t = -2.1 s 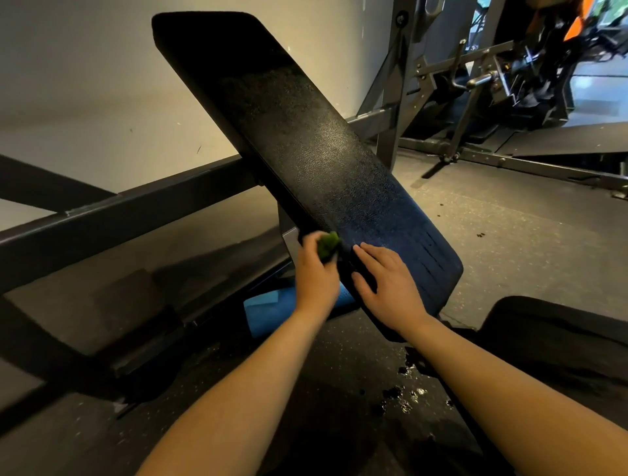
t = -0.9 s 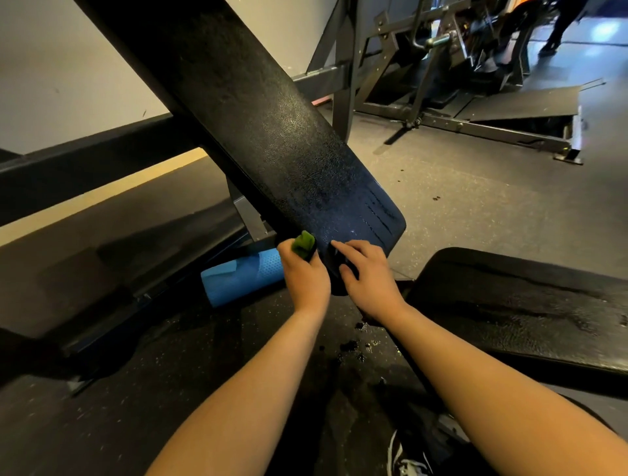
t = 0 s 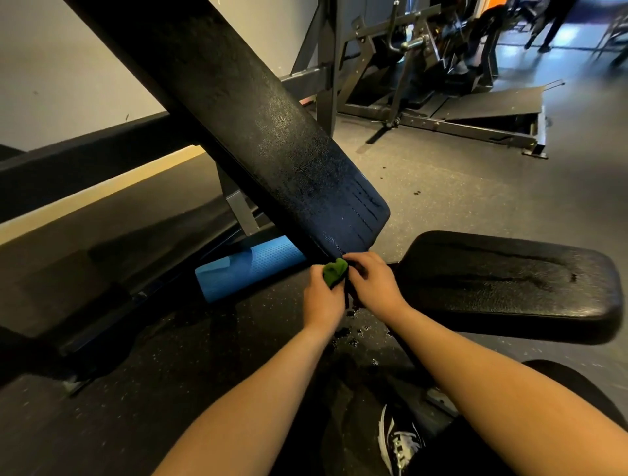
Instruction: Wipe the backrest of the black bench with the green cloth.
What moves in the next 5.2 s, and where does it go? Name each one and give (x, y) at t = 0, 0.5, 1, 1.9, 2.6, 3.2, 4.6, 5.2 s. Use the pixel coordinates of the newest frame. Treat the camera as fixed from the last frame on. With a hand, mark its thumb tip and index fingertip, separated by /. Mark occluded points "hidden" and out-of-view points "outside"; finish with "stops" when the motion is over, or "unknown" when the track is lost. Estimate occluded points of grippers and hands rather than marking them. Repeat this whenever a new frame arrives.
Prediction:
green cloth: (335, 272) (357, 218) (310, 208) (324, 184) (258, 189) (307, 196) (351, 188) (361, 188)
left hand: (340, 275)/(334, 270) (341, 235)/(322, 195) (312, 232)/(281, 201) (320, 232)/(288, 211) (301, 225)/(282, 210) (311, 225)/(278, 206) (332, 215)/(317, 191) (335, 232)/(308, 212)
right hand: (349, 268)/(343, 256) (352, 226)/(355, 209) (330, 230)/(308, 211) (337, 202)/(322, 179) (281, 202)/(253, 188) (320, 220)/(303, 206) (358, 206)/(344, 193) (366, 208)/(356, 190)

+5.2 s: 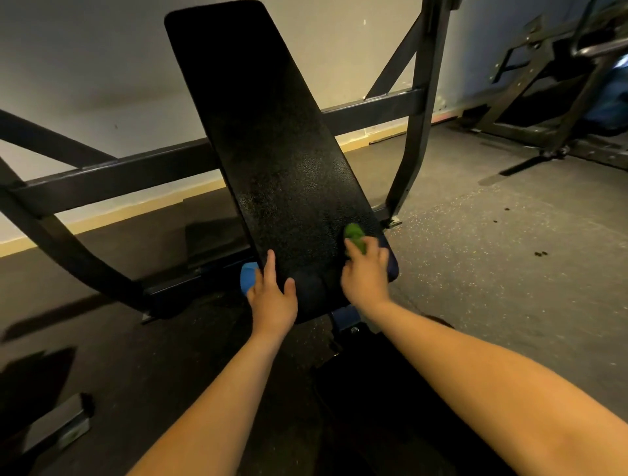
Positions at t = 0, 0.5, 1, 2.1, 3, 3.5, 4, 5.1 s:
green cloth: (354, 238) (360, 238) (292, 269) (271, 281) (253, 259) (267, 300) (283, 320) (330, 273)
left hand: (290, 277)/(270, 250) (284, 291)/(264, 256) (283, 298)/(267, 261) (254, 291)/(262, 272) (263, 257)/(254, 249) (271, 298)/(274, 300) (283, 312)/(296, 314) (330, 297)/(311, 263)
right hand: (351, 262)/(350, 238) (360, 263)/(355, 234) (312, 290)/(289, 271) (282, 309)/(267, 287) (293, 292)/(274, 247) (319, 306)/(307, 271) (366, 292)/(365, 266) (354, 280)/(340, 272)

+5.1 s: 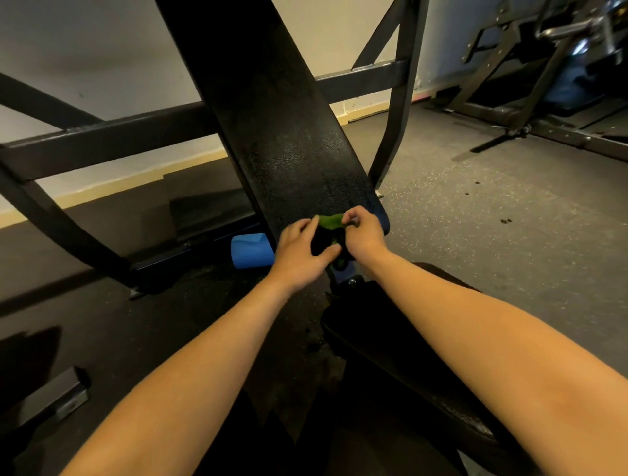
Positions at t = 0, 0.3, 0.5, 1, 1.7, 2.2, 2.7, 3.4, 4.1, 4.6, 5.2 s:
green cloth: (332, 225) (303, 239) (312, 242) (323, 226) (369, 180) (359, 247) (361, 165) (355, 172) (358, 47) outside outside
left hand: (334, 244)/(313, 217) (297, 260)/(289, 223) (296, 261)/(290, 224) (316, 240)/(311, 209) (351, 235)/(345, 203) (352, 236)/(345, 204) (336, 212)/(326, 179) (334, 213)/(326, 180) (366, 31)/(356, 24) outside outside
right hand: (353, 231)/(341, 224) (300, 252)/(298, 230) (319, 260)/(305, 237) (333, 244)/(317, 230) (369, 193)/(370, 176) (374, 241)/(376, 246) (357, 176)/(359, 161) (352, 188)/(354, 168) (371, 32)/(360, 45) outside outside

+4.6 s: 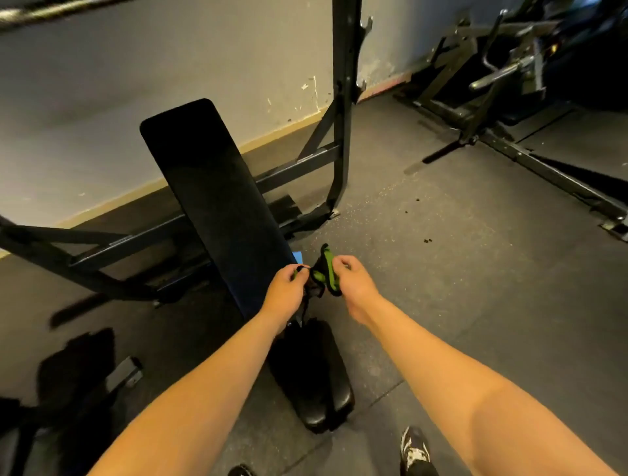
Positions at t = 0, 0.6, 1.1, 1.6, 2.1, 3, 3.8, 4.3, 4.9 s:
green cloth: (325, 272) (339, 201) (266, 148) (238, 119) (208, 114) (225, 135) (228, 139) (226, 136) (225, 144)
left hand: (305, 266)/(315, 265) (326, 193)/(328, 191) (258, 152)/(260, 147) (227, 124)/(218, 119) (230, 145)/(213, 132) (230, 152)/(209, 137) (234, 154)/(211, 140) (234, 154)/(212, 142) (244, 173)/(221, 162)
right hand: (334, 260)/(329, 262) (342, 193)/(333, 183) (265, 135)/(268, 132) (240, 110)/(232, 106) (206, 109)/(212, 101) (226, 137)/(225, 135) (227, 141)/(228, 140) (227, 138)/(228, 139) (229, 146)/(232, 147)

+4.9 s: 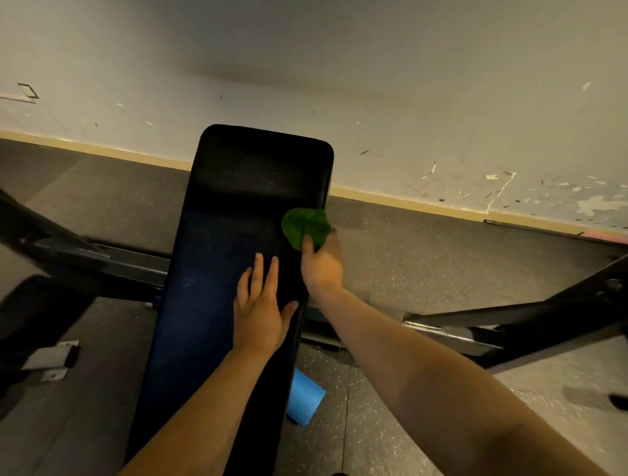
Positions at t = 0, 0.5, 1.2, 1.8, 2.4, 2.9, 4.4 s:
green cloth: (305, 228) (300, 273) (294, 312) (289, 358) (295, 365) (295, 323) (276, 368)
left hand: (294, 299)/(272, 257) (284, 341)/(263, 296) (281, 355)/(266, 326) (280, 386)/(261, 358) (281, 400)/(261, 374) (280, 402)/(260, 375) (280, 449)/(244, 429)
right hand: (306, 237)/(315, 236) (303, 277)/(316, 267) (297, 317)/(313, 297) (285, 369)/(294, 352) (294, 376)/(298, 357) (288, 338)/(303, 312) (277, 385)/(274, 360)

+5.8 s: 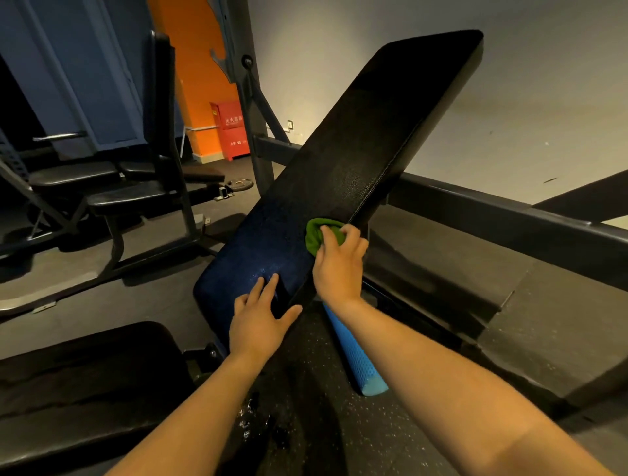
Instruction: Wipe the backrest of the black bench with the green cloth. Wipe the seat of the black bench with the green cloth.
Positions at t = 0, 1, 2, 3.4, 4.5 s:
green cloth: (324, 237) (302, 271) (256, 345) (201, 310) (192, 373)
left hand: (298, 303)/(271, 270) (277, 330)/(254, 293) (225, 364)/(236, 329) (206, 311)/(204, 308) (181, 363)/(189, 356)
right hand: (322, 248)/(327, 230) (301, 288)/(303, 266) (255, 367)/(255, 338) (238, 323)/(238, 306) (196, 344)/(188, 336)

